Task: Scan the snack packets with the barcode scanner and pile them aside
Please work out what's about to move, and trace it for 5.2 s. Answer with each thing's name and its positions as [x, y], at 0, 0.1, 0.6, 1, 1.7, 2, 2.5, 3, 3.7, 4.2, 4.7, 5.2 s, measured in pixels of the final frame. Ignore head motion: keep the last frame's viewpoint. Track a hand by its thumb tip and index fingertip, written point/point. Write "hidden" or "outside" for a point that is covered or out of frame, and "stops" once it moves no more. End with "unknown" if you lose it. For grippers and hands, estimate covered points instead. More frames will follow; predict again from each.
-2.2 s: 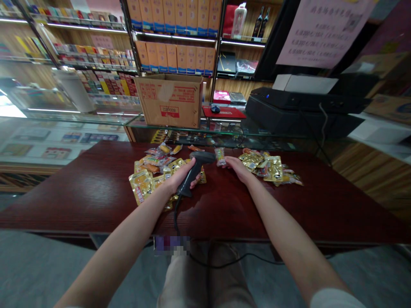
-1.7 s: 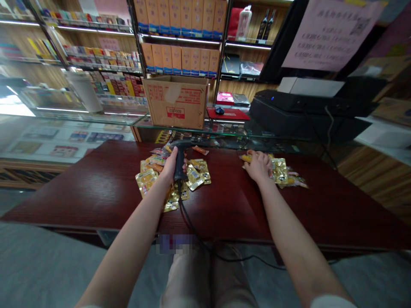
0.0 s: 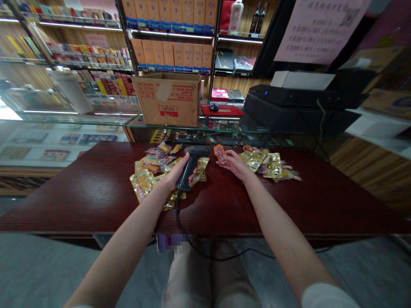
black barcode scanner: [191, 163] [194, 165] [198, 168] [190, 159] [180, 147] [179, 147] [200, 158] [198, 156] [185, 157] [188, 154] [190, 152] [202, 158]
small orange snack packet: [220, 154] [220, 153] [217, 151] [242, 154] [248, 156] [248, 156] [248, 156] [248, 156] hidden hidden hidden hidden
gold foil snack packet: [202, 166] [202, 166] [202, 166] [202, 166] [202, 166] [207, 159] [222, 154] [222, 154] [231, 155] [238, 157] [238, 157] hidden
gold foil snack packet: hidden hidden hidden hidden hidden hidden hidden hidden [199, 168] [199, 168] [212, 156] [225, 149]
left hand: [191, 151]/[199, 165] [193, 152]/[201, 166] [198, 157]/[204, 171] unknown
right hand: [221, 156]/[225, 154] [221, 155]/[225, 154] [218, 154]/[222, 155] [240, 156]/[242, 152] [208, 164]/[213, 159] [212, 160]/[214, 159] [225, 152]/[229, 151] [226, 154]/[228, 151] [222, 159]/[230, 145] [229, 157]/[237, 145] [215, 161]/[219, 157] [223, 153]/[232, 149]

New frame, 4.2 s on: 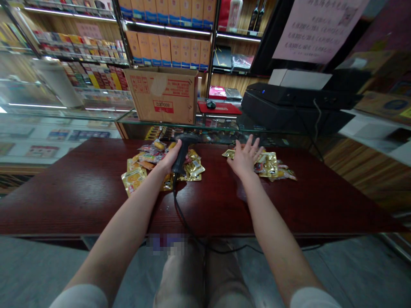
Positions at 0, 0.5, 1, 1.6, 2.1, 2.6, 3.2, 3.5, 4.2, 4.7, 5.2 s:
black barcode scanner: [182, 152] [185, 150] [197, 156] [180, 154] [181, 156] [175, 149] [190, 156] [185, 159] [167, 165] [177, 172] [175, 170]
gold foil snack packet: [195, 167] [208, 154] [221, 148] [230, 151] [228, 153] [228, 153] hidden hidden hidden hidden hidden
gold foil snack packet: hidden [195, 169] [195, 169] [195, 169] [195, 169] [197, 165] [216, 151] [218, 153] [221, 158] hidden hidden
gold foil snack packet: hidden hidden hidden hidden hidden hidden [197, 168] [197, 168] [197, 166] [208, 163] [233, 156]
left hand: [181, 138]/[189, 150] [182, 136]/[193, 148] [198, 144]/[203, 158] [182, 137]/[188, 150] [178, 142]/[188, 150] [174, 134]/[184, 146] [193, 144]/[195, 160] [189, 142]/[191, 157] [164, 154]/[170, 166] [176, 162]/[181, 177] [181, 164]/[178, 167]
right hand: [225, 156]/[233, 144] [210, 160]/[215, 155] [219, 152]/[228, 147] [231, 153]/[235, 142] [198, 171]/[203, 159] [201, 167]/[204, 164] [220, 154]/[223, 152] [226, 155]/[225, 148] [196, 167]/[204, 159] [210, 168]/[215, 159] [231, 157]/[235, 145]

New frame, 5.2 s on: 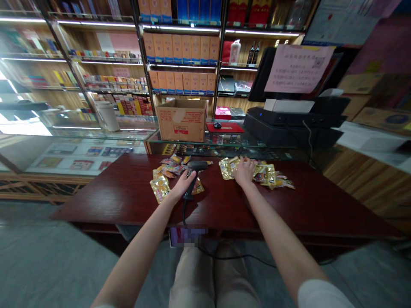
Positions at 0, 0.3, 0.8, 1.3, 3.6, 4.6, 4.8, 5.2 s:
black barcode scanner: [192, 176] [189, 176] [197, 178] [203, 181] [189, 176] [196, 181] [185, 175] [179, 174]
small clear yellow snack packet: [208, 163] [208, 163] [215, 160] [221, 164] hidden hidden hidden hidden
small orange snack packet: hidden hidden hidden hidden [221, 165] [218, 167] [232, 161] [234, 173]
left hand: [197, 171]/[194, 175] [190, 171]/[191, 177] [197, 170]/[201, 181] [205, 175]/[206, 184] [189, 167]/[194, 181] [198, 172]/[199, 181] [182, 165]/[188, 176] [175, 167]/[182, 175]
right hand: [235, 168]/[239, 158] [210, 167]/[209, 155] [214, 163]/[213, 162] [220, 165]/[220, 160] [215, 169]/[219, 164] [219, 162]/[218, 159] [231, 163]/[231, 157] [199, 185]/[199, 176]

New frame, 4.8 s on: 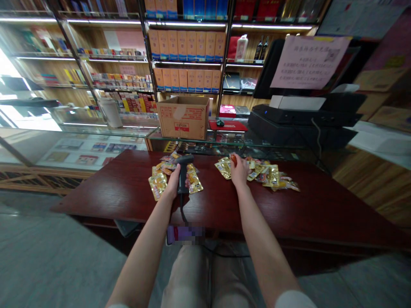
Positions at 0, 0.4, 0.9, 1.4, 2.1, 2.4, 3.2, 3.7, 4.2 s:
black barcode scanner: [183, 172] [177, 171] [179, 172] [182, 174] [184, 176] [175, 170] [173, 172] [175, 173] [176, 174]
small orange snack packet: [234, 160] [235, 172] stops
long gold snack packet: [195, 181] [195, 181] [205, 168] [211, 167] [216, 163] [222, 163] hidden hidden hidden
left hand: [180, 162]/[187, 174] [174, 164]/[181, 172] [176, 165]/[183, 172] [180, 166]/[186, 175] [183, 166]/[189, 176] [171, 163]/[179, 171] [172, 164]/[177, 175] [172, 165]/[181, 173] [175, 166]/[182, 174]
right hand: [232, 162]/[233, 156] [198, 183]/[198, 174] [208, 173]/[211, 172] [218, 171]/[215, 171] [216, 170]/[214, 167] [218, 171]/[216, 164] [205, 164]/[202, 167] [203, 160]/[203, 164] [202, 160]/[201, 165]

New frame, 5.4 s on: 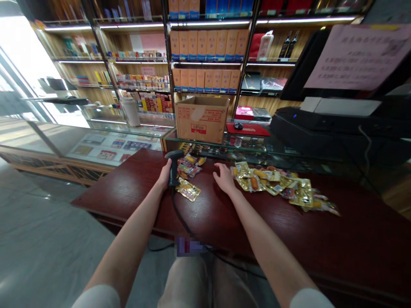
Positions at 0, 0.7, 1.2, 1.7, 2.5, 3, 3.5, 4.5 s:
black barcode scanner: [173, 166] [186, 171] [192, 165] [201, 172] [210, 181] [209, 179] [192, 170] [212, 183]
small clear yellow snack packet: [201, 161] [201, 161] [220, 172] [243, 175] [253, 173] [251, 174] hidden hidden
small clear red-printed snack packet: [192, 171] [192, 171] [192, 171] [192, 171] [192, 171] [192, 171] [192, 171] [237, 174]
left hand: [171, 156]/[178, 167] [186, 159]/[190, 174] [190, 152]/[197, 164] [200, 160]/[209, 168] [212, 171]/[218, 183] [210, 168]/[215, 180] [190, 158]/[196, 169] [215, 172]/[221, 183]
right hand: [215, 172]/[213, 165] [210, 172]/[208, 173] [218, 176]/[211, 171] [230, 178]/[230, 173] [238, 167]/[238, 167] [239, 169]/[238, 164] [225, 180]/[221, 171] [237, 180]/[239, 168]

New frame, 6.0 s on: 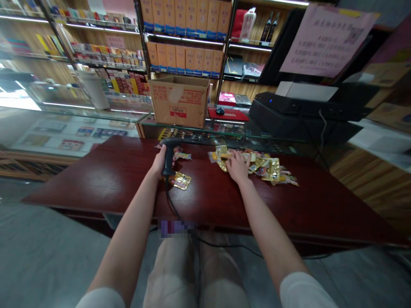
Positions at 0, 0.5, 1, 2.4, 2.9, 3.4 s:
small clear yellow snack packet: [184, 156] [184, 156] [201, 160] hidden hidden hidden
small orange snack packet: hidden hidden hidden [171, 160] [171, 160] [185, 158]
right hand: [229, 161]/[226, 159] [187, 160]/[189, 154] [205, 158]/[207, 158] [230, 158]/[227, 152] [196, 155]/[191, 148] [193, 159]/[193, 157]

